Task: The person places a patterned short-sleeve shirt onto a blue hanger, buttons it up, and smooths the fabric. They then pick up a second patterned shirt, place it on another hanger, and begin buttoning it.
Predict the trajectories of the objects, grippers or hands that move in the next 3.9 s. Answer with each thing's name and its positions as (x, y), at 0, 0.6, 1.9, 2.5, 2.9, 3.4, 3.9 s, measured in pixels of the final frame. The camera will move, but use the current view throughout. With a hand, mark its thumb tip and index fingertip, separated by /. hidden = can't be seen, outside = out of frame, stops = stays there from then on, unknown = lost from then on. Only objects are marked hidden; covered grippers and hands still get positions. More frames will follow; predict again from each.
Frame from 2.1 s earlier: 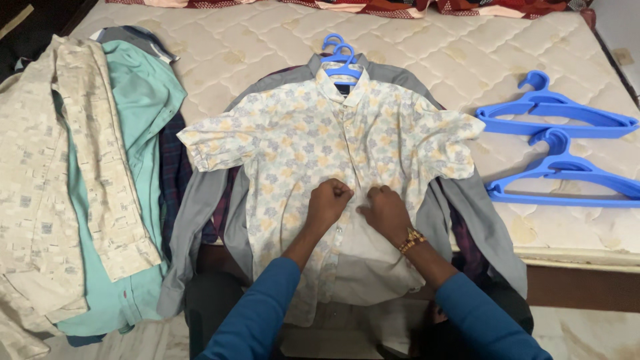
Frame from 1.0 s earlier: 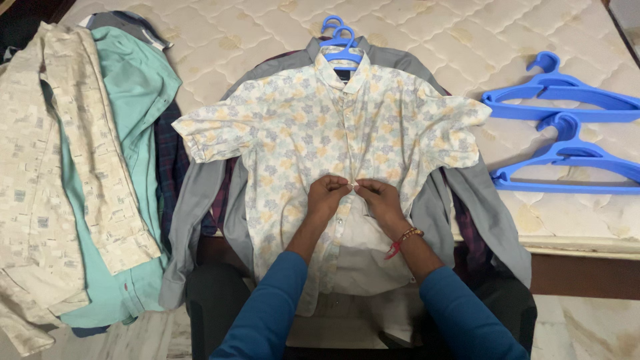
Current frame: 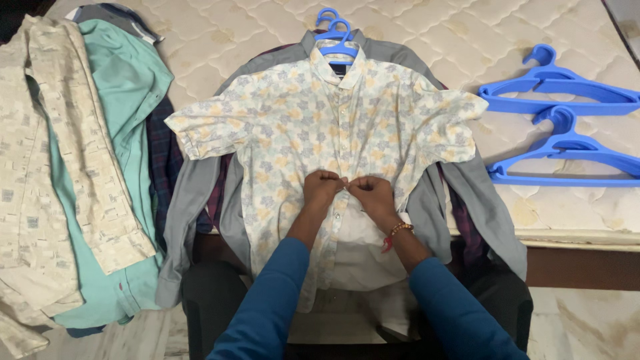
left hand: (346, 179)/(338, 177) (345, 195)/(342, 180) (352, 216)/(350, 207) (365, 219)/(372, 192) (353, 195)/(368, 194) (352, 251)/(356, 192) (365, 208)/(357, 189)
right hand: (348, 184)/(350, 187) (355, 184)/(350, 185) (371, 225)/(364, 213) (407, 202)/(407, 210) (415, 194)/(409, 201) (399, 208)/(403, 206) (433, 204)/(435, 196)

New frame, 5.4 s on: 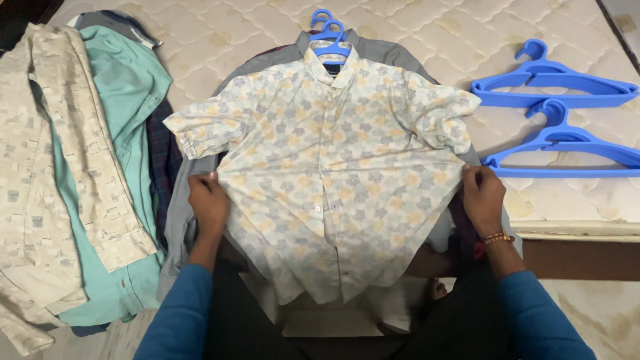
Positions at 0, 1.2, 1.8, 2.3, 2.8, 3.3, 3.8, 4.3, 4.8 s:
floral short-sleeve shirt: (330, 168) (331, 165) (330, 164) (330, 164) (334, 143) (333, 116) (338, 115) (335, 115) (335, 131)
left hand: (213, 174)/(208, 181) (330, 210)/(322, 212) (239, 183)/(207, 178) (230, 184)/(219, 192) (220, 142)/(205, 119) (225, 95)/(205, 82) (313, 159)/(294, 147) (315, 165)/(310, 162) (332, 183)/(327, 183)
right hand: (465, 168)/(466, 176) (340, 213)/(343, 212) (441, 174)/(469, 171) (445, 185)/(458, 197) (479, 116)/(477, 111) (442, 90)/(443, 80) (387, 124)/(391, 115) (368, 170)/(375, 168) (347, 194)/(355, 197)

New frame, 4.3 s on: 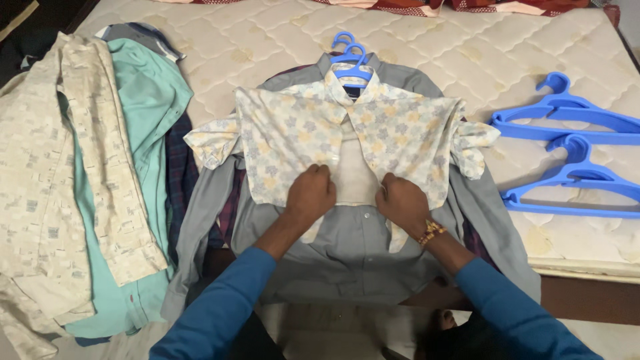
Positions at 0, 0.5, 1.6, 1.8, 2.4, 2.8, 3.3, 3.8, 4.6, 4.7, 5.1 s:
floral short-sleeve shirt: (350, 135) (350, 151) (349, 144) (349, 141) (351, 145) stops
left hand: (328, 183)/(323, 181) (344, 203)/(339, 202) (342, 154)/(339, 157) (345, 156)/(340, 159) (351, 161)/(349, 164) (351, 165)/(352, 166) (349, 165)/(350, 165) (350, 164)/(351, 168) (348, 163)/(349, 165) (347, 163)/(349, 166) (347, 166)/(347, 171)
right hand: (381, 192)/(388, 190) (359, 215)/(366, 218) (353, 163)/(359, 154) (357, 156)/(359, 152) (360, 161)/(362, 160) (358, 166)/(357, 165) (362, 163)/(357, 162) (355, 168)/(353, 167) stops

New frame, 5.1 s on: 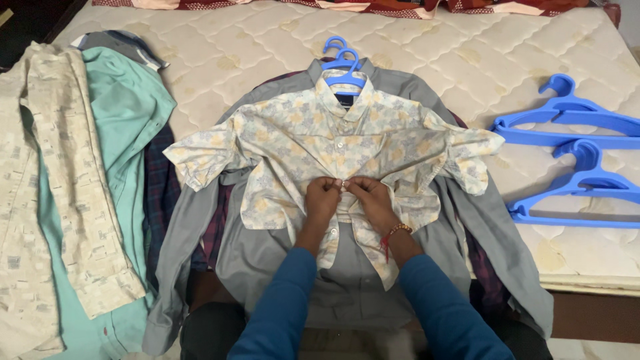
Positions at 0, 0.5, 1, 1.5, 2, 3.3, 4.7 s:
left hand: (339, 181)/(340, 186) (344, 209)/(334, 190) (340, 209)/(336, 209) (344, 217)/(334, 220) (347, 219)/(334, 217) (350, 214)/(343, 211) (350, 207)/(344, 207)
right hand: (349, 186)/(346, 184) (345, 195)/(354, 175) (370, 215)/(368, 208) (355, 218)/(360, 213) (353, 221)/(361, 220) (354, 215)/(354, 214) (357, 213)/(354, 208)

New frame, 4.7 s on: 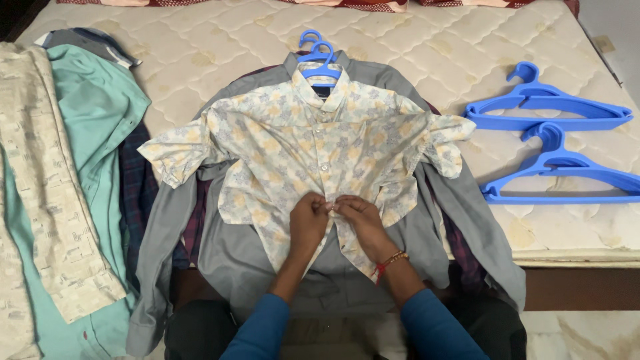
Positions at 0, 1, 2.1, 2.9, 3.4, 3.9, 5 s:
left hand: (330, 202)/(325, 202) (323, 238)/(317, 240) (332, 220)/(330, 216) (329, 214)/(325, 216) (326, 214)/(323, 216) (326, 220)/(322, 212) (295, 219)/(277, 196)
right hand: (338, 207)/(335, 204) (343, 244)/(344, 239) (339, 221)/(334, 218) (331, 227)/(332, 224) (330, 226)/(334, 221) (332, 226)/(333, 223) (383, 203)/(382, 199)

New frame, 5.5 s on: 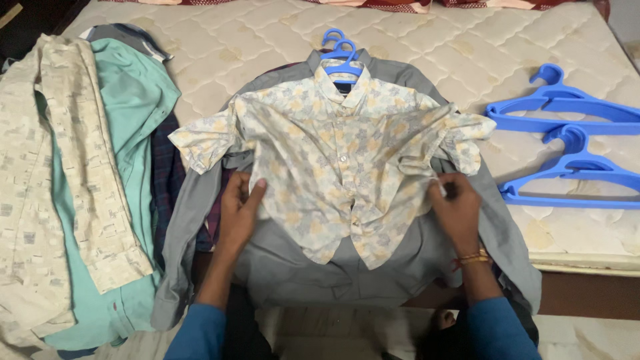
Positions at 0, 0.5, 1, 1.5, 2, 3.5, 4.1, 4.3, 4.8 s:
floral short-sleeve shirt: (342, 163) (346, 189) (350, 184) (350, 176) (347, 174) (348, 151) stops
blue plastic hanger: (343, 65) (343, 65) (343, 65) (343, 65) (343, 65) (334, 32) stops
left hand: (263, 184)/(258, 189) (249, 263)/(242, 275) (264, 176)/(261, 167) (266, 111)/(257, 89) (273, 109)/(264, 93) (269, 74)/(255, 62) (259, 87)/(233, 82) (236, 109)/(212, 110) (173, 99)/(168, 77)
right hand: (435, 184)/(438, 184) (462, 284)/(465, 286) (444, 187)/(447, 183) (425, 102)/(428, 91) (402, 104)/(410, 82) (406, 68)/(417, 57) (428, 77)/(440, 78) (450, 104)/(454, 103) (498, 93)/(499, 77)

